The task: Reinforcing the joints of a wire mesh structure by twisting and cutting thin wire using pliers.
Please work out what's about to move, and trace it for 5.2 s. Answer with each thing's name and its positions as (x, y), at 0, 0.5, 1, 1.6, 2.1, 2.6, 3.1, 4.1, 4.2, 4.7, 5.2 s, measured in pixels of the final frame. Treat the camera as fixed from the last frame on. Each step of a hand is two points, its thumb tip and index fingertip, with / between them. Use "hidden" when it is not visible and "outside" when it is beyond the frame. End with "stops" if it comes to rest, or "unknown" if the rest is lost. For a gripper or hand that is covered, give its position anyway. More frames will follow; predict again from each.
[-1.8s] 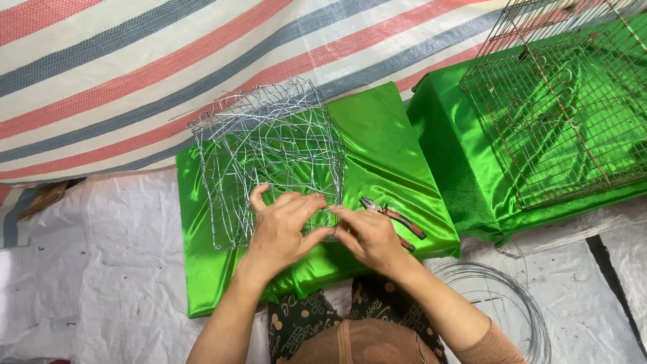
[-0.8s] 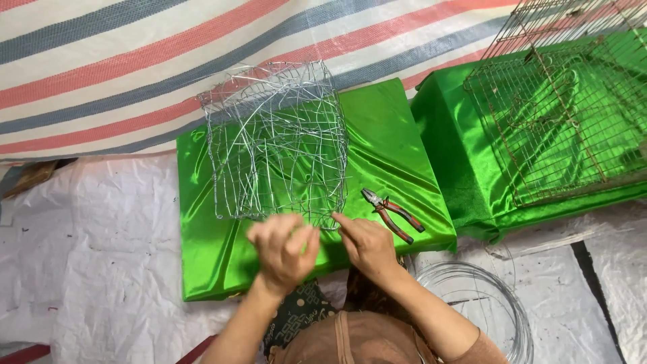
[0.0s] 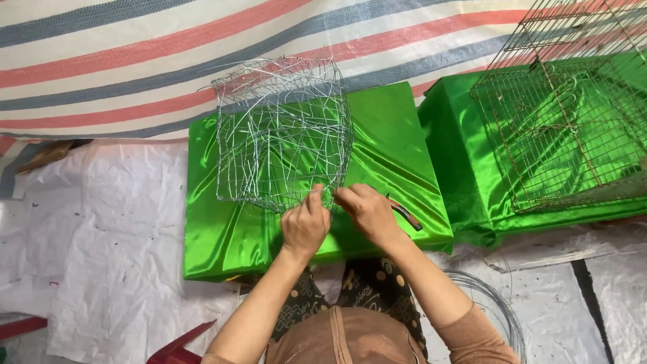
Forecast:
left hand: (313, 201)/(315, 187) (314, 206)/(322, 201) (336, 217)/(330, 192) (312, 201)/(304, 187) (313, 199)/(305, 192) (304, 195)/(316, 183) (295, 194)/(309, 184) (317, 195)/(305, 192) (317, 195)/(307, 184) (307, 197)/(307, 182) (299, 198)/(308, 195)
right hand: (338, 198)/(336, 195) (336, 207)/(333, 202) (320, 204)/(321, 201) (312, 200)/(310, 202) (322, 209)/(323, 207) (312, 210)/(315, 198) (326, 190)/(334, 170) (340, 178)/(339, 174) (334, 182)/(329, 180) (314, 191)/(316, 182) (348, 165)/(350, 152)

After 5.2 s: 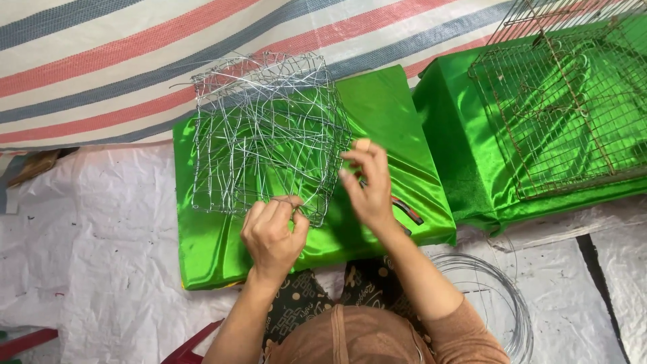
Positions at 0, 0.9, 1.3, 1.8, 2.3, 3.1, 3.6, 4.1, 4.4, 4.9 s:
left hand: (291, 207)/(300, 203) (295, 211)/(294, 212) (278, 209)/(288, 214) (296, 218)/(290, 211) (288, 210)/(293, 207) (301, 204)/(298, 199) (294, 207)/(300, 190) (292, 210)/(288, 215) (286, 214)/(284, 218) (278, 214)/(287, 211)
right hand: (340, 168)/(342, 153) (312, 154)/(324, 157) (316, 154)/(322, 152) (315, 154)/(323, 153) (316, 152)/(323, 150) (328, 175)/(329, 173) (312, 198)/(305, 189) (301, 203)/(306, 204) stops

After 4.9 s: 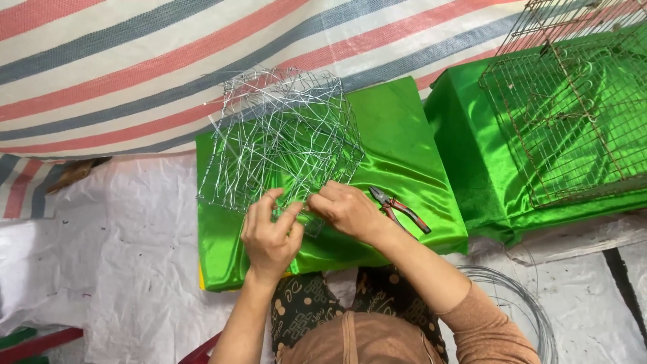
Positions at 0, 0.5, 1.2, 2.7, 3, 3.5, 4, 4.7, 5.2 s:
silver wire mesh basket: (281, 144) (280, 139) (276, 141) (273, 139) (272, 139) (273, 138) (267, 129) (251, 128) (244, 121)
left hand: (288, 213)/(296, 210) (298, 215)/(299, 201) (295, 209)/(295, 204) (303, 196)/(286, 206) (295, 200)/(283, 208) (283, 206)/(280, 208) (264, 174)/(261, 179) (244, 142)/(234, 144) (256, 156)/(250, 155)
right hand: (309, 203)/(314, 204) (340, 182)/(339, 169) (324, 210)/(320, 197) (306, 177)/(312, 163) (299, 183)/(304, 182) (299, 186)/(305, 184) (389, 197)/(396, 180) (334, 270)/(328, 238) (244, 290)/(238, 256)

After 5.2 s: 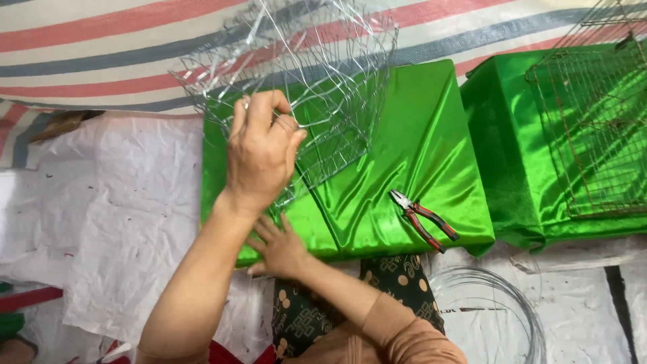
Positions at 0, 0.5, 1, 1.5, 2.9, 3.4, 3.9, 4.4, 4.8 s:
silver wire mesh basket: (293, 86) (301, 114) (298, 113) (299, 112) (299, 117) stops
left hand: (299, 130)/(293, 127) (309, 193)/(302, 189) (302, 199)/(298, 198) (294, 199)/(292, 196) (291, 199)/(304, 190) (289, 202)/(286, 192) (280, 190)/(276, 197) (291, 204)/(284, 184) (290, 204)/(289, 192)
right hand: (247, 272)/(243, 235) (290, 272)/(288, 243) (315, 202)/(307, 191) (311, 195)/(316, 195) (318, 190)/(317, 191) (320, 191)/(317, 196) (321, 192)/(319, 197) stops

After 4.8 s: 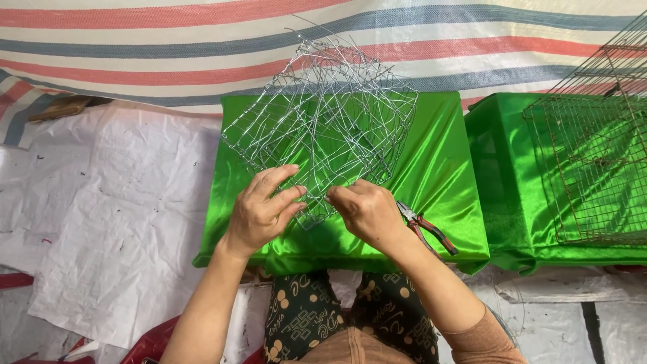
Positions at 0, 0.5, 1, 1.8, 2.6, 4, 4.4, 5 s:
red-handled pliers: (423, 226) (423, 226) (423, 226) (423, 226) (423, 218) (334, 231) stops
left hand: (303, 201)/(304, 190) (294, 187)/(298, 187) (303, 191)/(301, 196) (305, 197)/(305, 197) (307, 192)/(307, 189) (306, 200)/(308, 184) (310, 203)/(313, 189) (298, 198)/(312, 183)
right hand: (333, 195)/(332, 197) (333, 194)/(330, 197) (330, 195)/(328, 197) (327, 196)/(324, 197) (425, 234)/(436, 231) (324, 261)/(320, 247) (324, 260)/(321, 243) (322, 264)/(319, 251)

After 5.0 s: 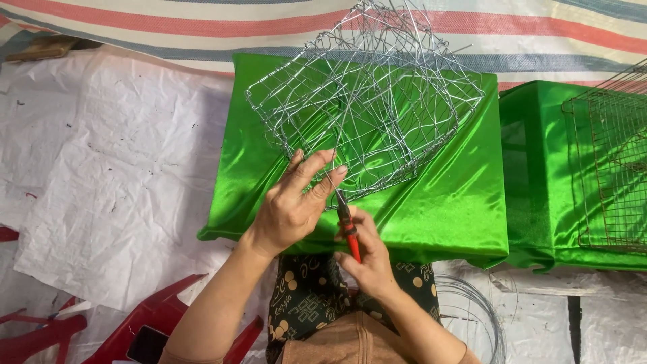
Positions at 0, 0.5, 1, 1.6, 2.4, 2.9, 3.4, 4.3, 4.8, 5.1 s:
red-handled pliers: (348, 224) (335, 230) (335, 228) (344, 224) (339, 222) (339, 221) (343, 222) (351, 214) (342, 212) (341, 216)
left hand: (323, 183)/(345, 169) (322, 188)/(345, 168) (332, 191)/(351, 170) (335, 182)/(351, 163) (324, 183)/(336, 160) (327, 184)/(337, 166) (328, 188)/(337, 173) (338, 178)/(353, 170) (321, 178)/(338, 166) (324, 178)/(339, 168)
right hand: (335, 254)/(334, 240) (324, 267)/(319, 230) (312, 267)/(315, 244) (320, 264)/(324, 237) (322, 257)/(323, 239) (321, 254)/(320, 242) (324, 254)/(324, 245) (332, 249)/(330, 225) (335, 247)/(326, 234) (335, 257)/(324, 236)

